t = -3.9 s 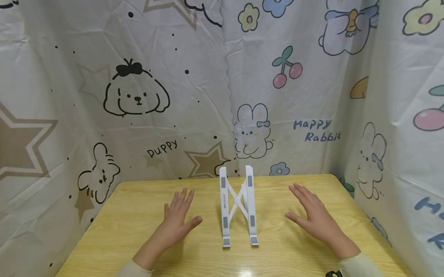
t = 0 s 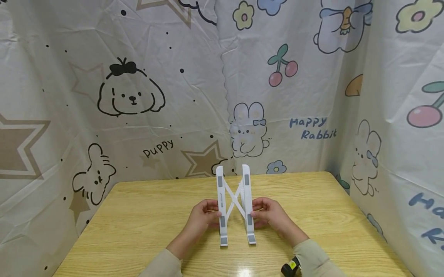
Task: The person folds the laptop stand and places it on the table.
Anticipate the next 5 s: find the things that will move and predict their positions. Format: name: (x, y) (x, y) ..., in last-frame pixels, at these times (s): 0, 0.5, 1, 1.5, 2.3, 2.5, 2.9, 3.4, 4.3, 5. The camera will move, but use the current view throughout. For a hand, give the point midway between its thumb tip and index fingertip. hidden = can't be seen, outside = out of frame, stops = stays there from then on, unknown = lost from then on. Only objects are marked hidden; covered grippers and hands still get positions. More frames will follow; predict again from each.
left hand: (220, 206) (220, 206) (222, 206) (223, 205) (225, 204) (226, 204) (228, 203) (231, 203) (233, 219) (235, 234)
right hand: (249, 207) (249, 207) (247, 207) (246, 207) (244, 206) (244, 206) (243, 206) (241, 205) (248, 188) (238, 166)

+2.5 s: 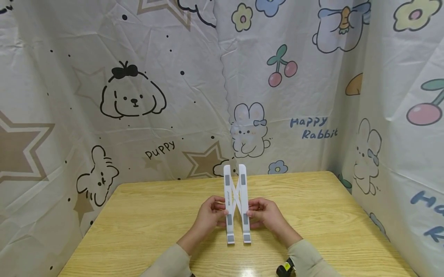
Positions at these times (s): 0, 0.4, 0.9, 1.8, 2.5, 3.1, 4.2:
white folding laptop stand: (237, 203) (237, 203) (238, 203) (238, 203) (239, 204) (242, 203) (250, 202)
left hand: (227, 204) (229, 203) (232, 204) (234, 219) (236, 234) (236, 227) (235, 222)
right hand: (245, 206) (244, 206) (242, 205) (249, 188) (239, 166) (247, 167) (257, 170)

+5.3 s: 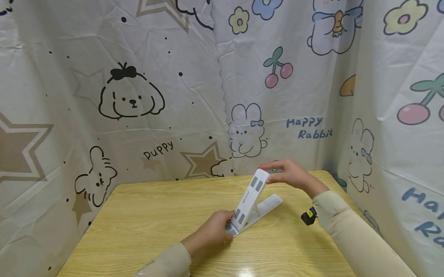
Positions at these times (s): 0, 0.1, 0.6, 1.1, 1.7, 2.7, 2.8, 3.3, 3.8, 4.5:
left hand: (234, 222) (234, 223) (228, 214) (231, 211) (252, 177) (262, 174) (262, 175) (261, 175) stops
right hand: (260, 174) (261, 175) (261, 175) (259, 173) (271, 184) (274, 199) (274, 200) (278, 208) (278, 209) (276, 215)

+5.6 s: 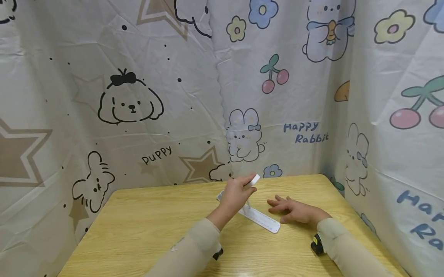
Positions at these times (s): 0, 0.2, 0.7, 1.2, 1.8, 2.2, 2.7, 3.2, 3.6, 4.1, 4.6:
white folding laptop stand: (247, 205) (247, 205) (245, 207) (240, 210) (237, 212) (234, 213) (230, 214) stops
left hand: (255, 179) (255, 180) (251, 182) (246, 185) (242, 187) (238, 187) (233, 188) (231, 188) (224, 188) (217, 199) (223, 211)
right hand: (271, 212) (270, 214) (263, 220) (255, 226) (249, 228) (243, 229) (237, 230) (235, 230) (239, 219) (238, 209) (234, 211)

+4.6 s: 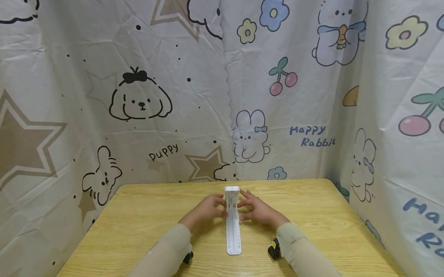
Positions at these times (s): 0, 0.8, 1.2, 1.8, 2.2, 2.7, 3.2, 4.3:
left hand: (227, 210) (228, 215) (228, 215) (228, 210) (228, 204) (227, 202) (228, 195) (228, 197)
right hand: (237, 211) (236, 214) (237, 215) (237, 210) (236, 206) (235, 204) (235, 195) (235, 197)

